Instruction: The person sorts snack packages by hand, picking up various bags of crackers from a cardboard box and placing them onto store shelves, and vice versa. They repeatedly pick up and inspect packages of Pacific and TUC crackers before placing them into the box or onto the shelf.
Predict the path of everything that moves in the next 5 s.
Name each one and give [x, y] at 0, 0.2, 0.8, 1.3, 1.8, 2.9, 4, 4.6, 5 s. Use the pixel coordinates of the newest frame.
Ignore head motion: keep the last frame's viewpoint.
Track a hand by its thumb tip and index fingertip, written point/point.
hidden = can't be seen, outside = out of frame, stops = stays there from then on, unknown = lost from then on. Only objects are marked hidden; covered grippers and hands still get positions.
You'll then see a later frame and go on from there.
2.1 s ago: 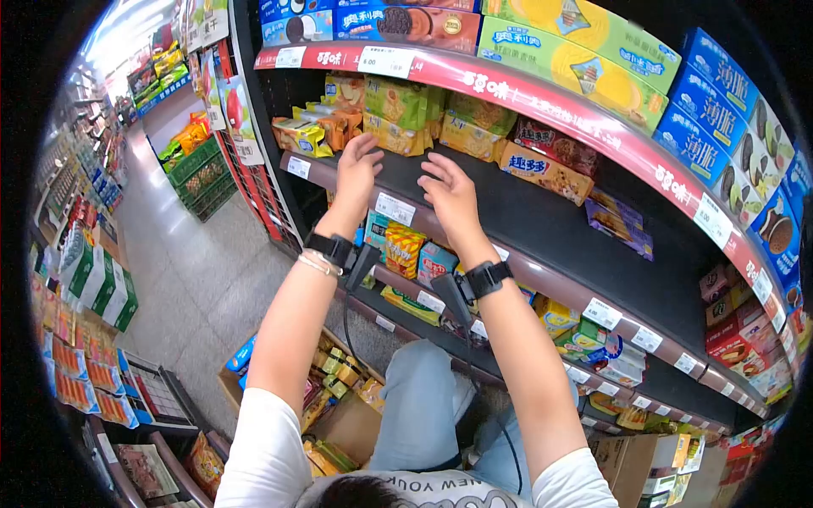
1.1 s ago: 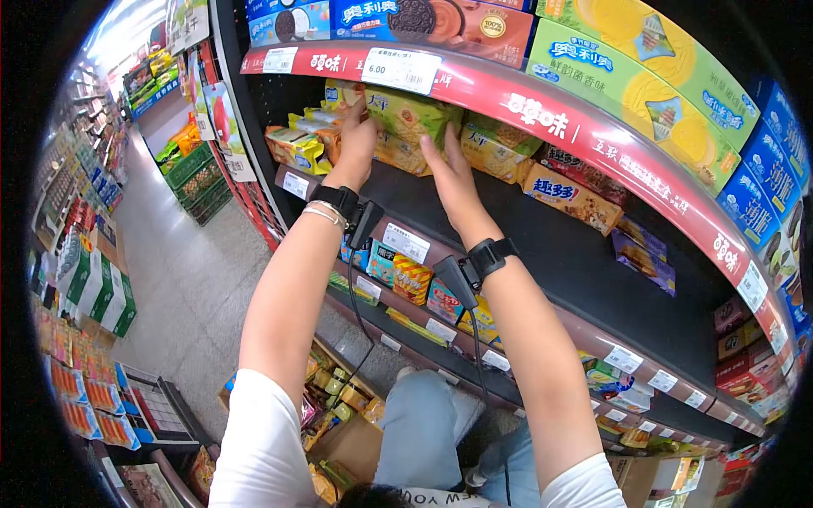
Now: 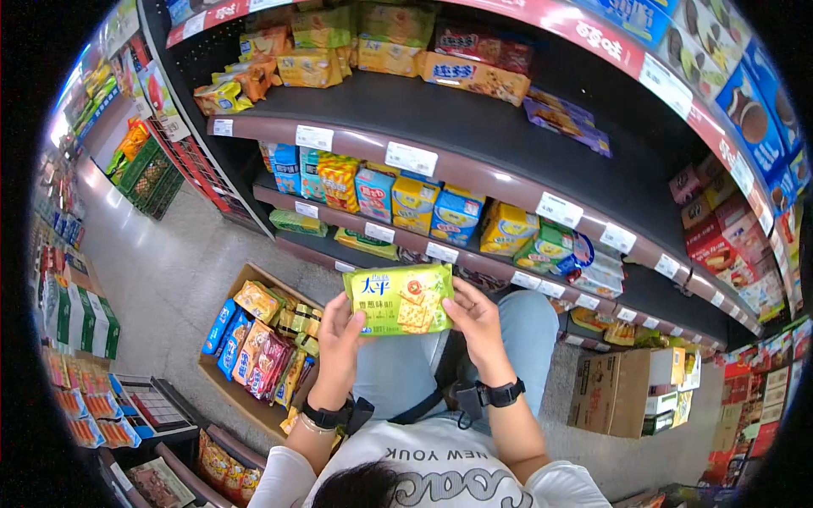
green Pacific cracker pack: [399, 300] [419, 315] [472, 308] [458, 294] [441, 320] [297, 348] [342, 339] stops
left hand: [360, 315]/[352, 294] [373, 324]/[364, 301] [444, 331]/[420, 294] [443, 313]/[440, 290] [411, 324]/[416, 310] [294, 357]/[297, 350] [348, 351]/[350, 350] [326, 345]/[331, 341] [278, 253]/[282, 244]
right hand: [445, 304]/[447, 280] [465, 321]/[465, 295] [478, 336]/[489, 312] [470, 334]/[478, 309] [473, 331]/[470, 306] [319, 357]/[306, 345] [334, 354]/[343, 342] [301, 331]/[303, 334] [272, 238]/[269, 228]

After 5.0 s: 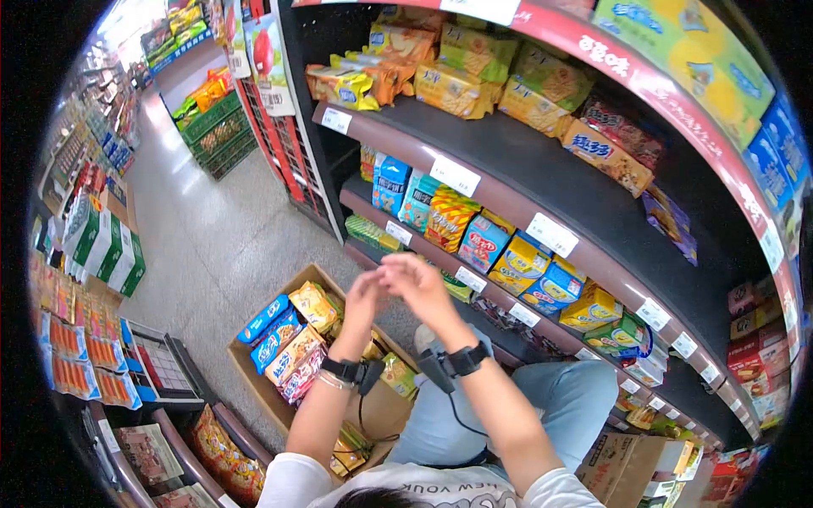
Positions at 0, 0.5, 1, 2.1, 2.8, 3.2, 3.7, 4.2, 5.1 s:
yellow Pacific cracker pack: [451, 91] [451, 91] [451, 89] [461, 99] [490, 247] [500, 345] [518, 368] [523, 359] [532, 362]
left hand: [377, 283]/[382, 273] [419, 113]/[413, 97] [432, 86]/[419, 72] [440, 104]/[434, 87] [458, 248]/[446, 213] [471, 346]/[464, 319] [504, 416]/[505, 326] [496, 348]/[496, 355] [513, 385]/[506, 360]
right hand: [389, 275]/[385, 261] [476, 125]/[473, 113] [469, 104]/[483, 94] [483, 104]/[483, 99] [547, 273]/[558, 256] [547, 358]/[553, 345] [568, 365]/[564, 336] [558, 382]/[555, 362] [572, 383]/[570, 356]

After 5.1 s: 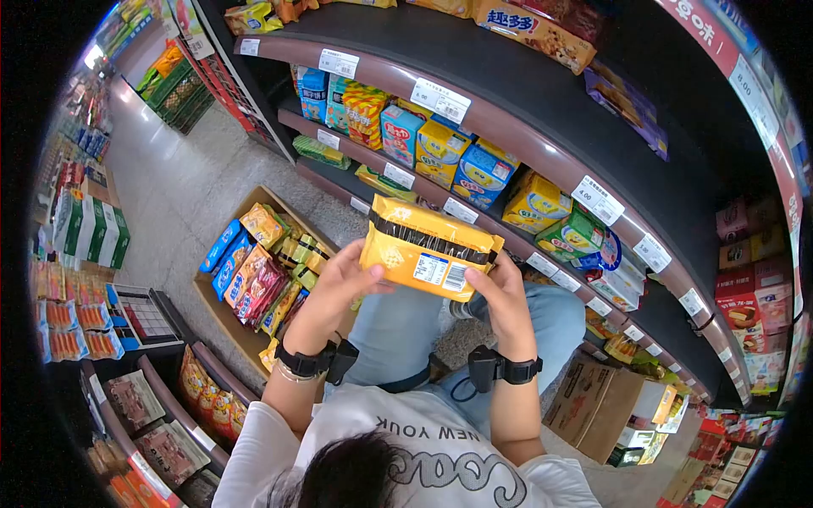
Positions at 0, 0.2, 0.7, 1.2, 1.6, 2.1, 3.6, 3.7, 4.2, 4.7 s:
yellow Pacific cracker pack: [429, 249] [431, 260] [376, 263] [280, 280] [310, 288] [333, 279] hidden hidden hidden hidden
left hand: [380, 267]/[386, 242] [387, 281]/[388, 254] [323, 278]/[336, 263] [282, 285]/[294, 278] [320, 298]/[325, 298] [344, 295]/[344, 296] [348, 240]/[358, 229] [360, 240]/[370, 228] [378, 216]/[389, 201] [275, 69]/[285, 57]
right hand: [465, 272]/[468, 239] [468, 276]/[469, 243] [417, 298]/[420, 256] [315, 299]/[291, 286] [308, 299]/[317, 286] [330, 289]/[342, 283] [427, 234]/[420, 221] [450, 241]/[444, 226] [509, 239]/[499, 225] [376, 62]/[367, 56]

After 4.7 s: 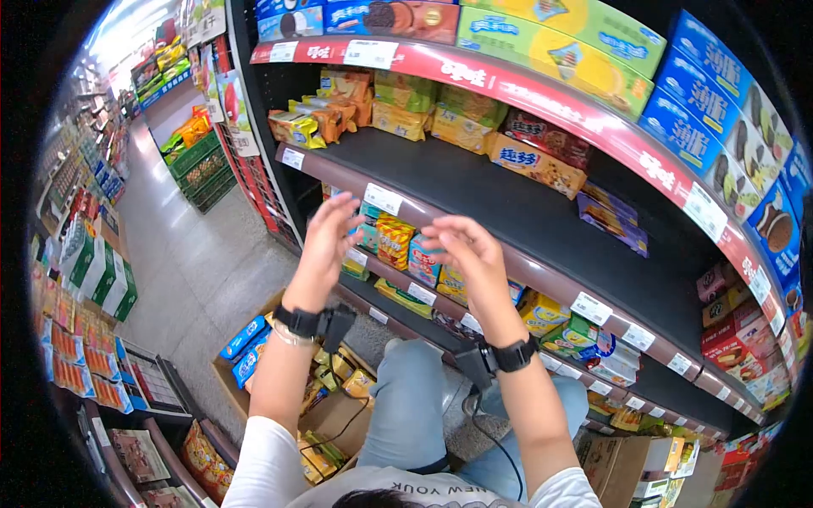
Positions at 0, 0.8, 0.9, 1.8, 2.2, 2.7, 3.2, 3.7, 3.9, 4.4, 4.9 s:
orange and yellow TUC cracker pack: [296, 130] [298, 128] [298, 127] [319, 119] [322, 119] [347, 246] [338, 293] [341, 293] [326, 300] [339, 337] [311, 365]
left hand: [346, 208]/[350, 195] [299, 141]/[302, 115] [295, 139]/[302, 115] [307, 130]/[311, 105] [307, 115]/[303, 115] [307, 251]/[328, 247] [297, 301]/[313, 293] [344, 327]/[323, 296] [341, 336]/[332, 311] [301, 351]/[319, 336] [278, 365]/[288, 354]
right hand: [446, 233]/[436, 224] [342, 156]/[344, 150] [344, 156]/[346, 150] [360, 166]/[359, 165] [373, 173]/[377, 165] [400, 248]/[397, 238] [394, 301]/[390, 284] [352, 332]/[370, 299] [335, 360]/[335, 319] [390, 325]/[391, 304] [340, 373]/[340, 341]

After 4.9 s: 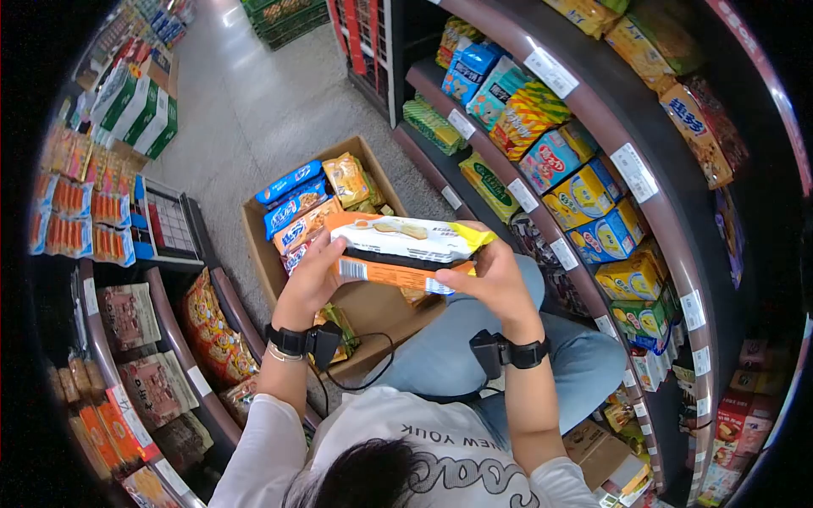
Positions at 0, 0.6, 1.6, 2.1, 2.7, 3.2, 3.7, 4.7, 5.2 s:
orange and yellow TUC cracker pack: [404, 253] [362, 281] [393, 305] [391, 299] [369, 259] stops
open cardboard box of snacks: [347, 257] [347, 257] [347, 257] [347, 257] [347, 257] [337, 249] [335, 245] [321, 224] [322, 219]
left hand: [341, 235]/[357, 221] [359, 275]/[367, 274] [390, 303]/[388, 304] [383, 299]/[385, 302] [323, 264]/[320, 258] [288, 302]/[280, 295] [280, 300]/[276, 301] [268, 284]/[267, 284] [268, 277]/[267, 276]
right hand: [441, 276]/[448, 227] [371, 299]/[359, 278] [372, 238]/[378, 235] [375, 239]/[380, 237] [413, 235]/[417, 230] [419, 245]/[420, 237] [415, 238]/[413, 230] [390, 201]/[395, 197] [392, 207]/[395, 200]

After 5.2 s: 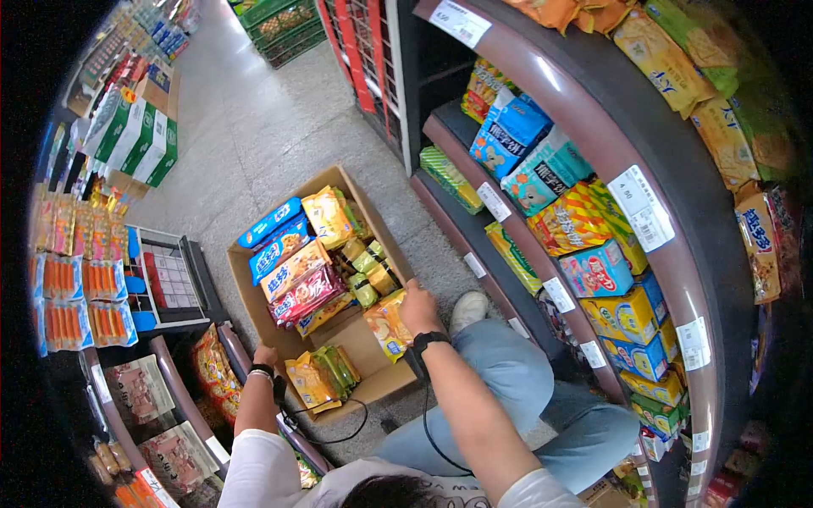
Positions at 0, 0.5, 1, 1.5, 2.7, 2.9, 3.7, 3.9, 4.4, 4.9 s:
orange and yellow TUC cracker pack: hidden outside outside outside outside outside [451, 264] [423, 308] [419, 322] [418, 333]
left hand: [277, 341]/[275, 338] [275, 340]/[280, 338] [281, 345]/[281, 346] [265, 256]/[259, 235] outside outside [355, 286]/[355, 240] [330, 343]/[329, 297] [341, 388]/[331, 325] [425, 460]/[408, 380]
right hand: [408, 297]/[411, 288] [397, 305]/[412, 282] [365, 292]/[382, 276] [395, 184]/[398, 170] outside [550, 2]/outside [527, 354]/[553, 312] [496, 410]/[523, 366] [446, 450]/[478, 397] [401, 467]/[439, 459]

